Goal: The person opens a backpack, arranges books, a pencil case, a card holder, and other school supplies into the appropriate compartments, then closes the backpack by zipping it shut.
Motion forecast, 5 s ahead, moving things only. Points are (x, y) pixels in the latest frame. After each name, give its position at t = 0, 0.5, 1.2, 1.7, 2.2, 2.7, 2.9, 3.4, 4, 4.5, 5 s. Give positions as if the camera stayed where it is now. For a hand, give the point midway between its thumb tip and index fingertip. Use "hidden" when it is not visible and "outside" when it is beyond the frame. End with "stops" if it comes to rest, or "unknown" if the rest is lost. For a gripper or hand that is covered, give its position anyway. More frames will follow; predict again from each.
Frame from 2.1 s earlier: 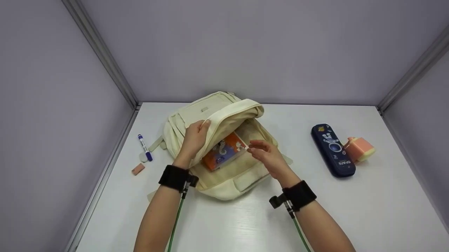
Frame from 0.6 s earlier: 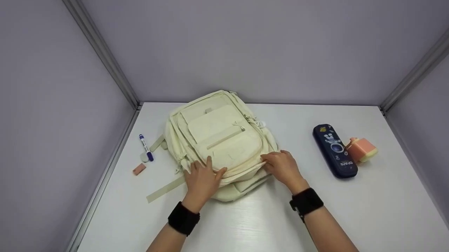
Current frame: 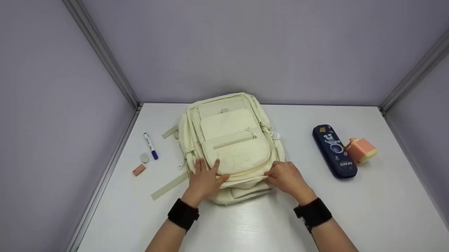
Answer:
cream backpack: (231, 147) (243, 145) (248, 142) stops
left hand: (224, 165) (229, 159) (218, 142) (201, 137) (199, 141) (200, 141) (200, 142) (201, 148) (205, 163) (201, 170) (204, 181)
right hand: (265, 174) (266, 182) (258, 165) stops

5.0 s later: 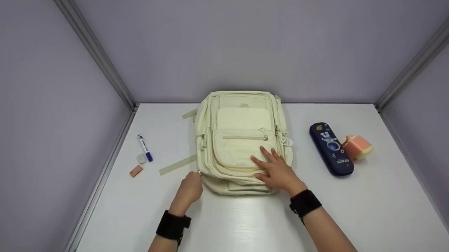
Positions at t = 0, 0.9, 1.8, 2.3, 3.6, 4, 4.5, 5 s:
left hand: (202, 181) (221, 190) (223, 191) (223, 199) (211, 168) stops
right hand: (254, 165) (254, 164) (224, 188) (222, 189) (230, 186) (236, 185) (255, 187) (272, 186)

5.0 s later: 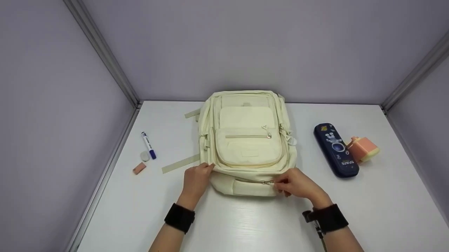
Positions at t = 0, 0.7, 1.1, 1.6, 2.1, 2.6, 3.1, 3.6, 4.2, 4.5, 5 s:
left hand: (214, 165) (215, 170) (248, 175) (256, 175) (255, 177) (254, 180) (254, 182) (254, 183) (254, 182) (249, 170) (245, 162)
right hand: (275, 186) (285, 182) (283, 182) (289, 176) (301, 168) (299, 156) (299, 145) (297, 139) (297, 140) (296, 138) (288, 133)

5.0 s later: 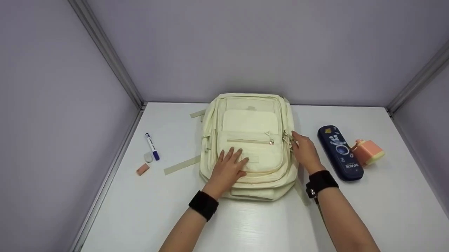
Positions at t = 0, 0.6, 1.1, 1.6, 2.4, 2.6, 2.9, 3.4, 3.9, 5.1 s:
right hand: (291, 136) (290, 135) (287, 137) (292, 145) (295, 161) (295, 166) (294, 170) (293, 182) (287, 190) (257, 190)

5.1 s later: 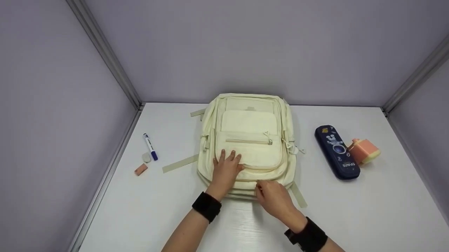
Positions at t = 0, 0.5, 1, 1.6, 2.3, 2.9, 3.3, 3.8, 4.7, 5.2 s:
left hand: (244, 160) (258, 179) (257, 182) (256, 182) (236, 180) (221, 175) (215, 175) (211, 166) (208, 146) (209, 139)
right hand: (256, 188) (260, 189) (256, 188) (264, 177) (264, 174) (264, 175) (264, 175) (265, 175) (265, 176) (266, 179)

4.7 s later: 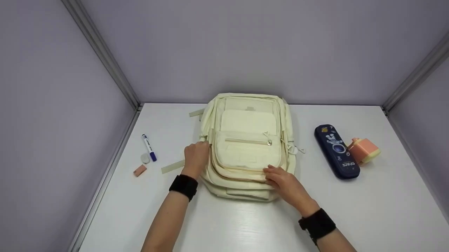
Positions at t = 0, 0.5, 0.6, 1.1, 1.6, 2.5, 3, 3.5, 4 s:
left hand: (207, 147) (208, 139) (208, 138) (209, 134) (219, 132) (238, 161) (232, 151) (230, 134) (226, 122)
right hand: (265, 177) (266, 180) (266, 180) (267, 181) (266, 177) (270, 160) (274, 145) (281, 142) (304, 142)

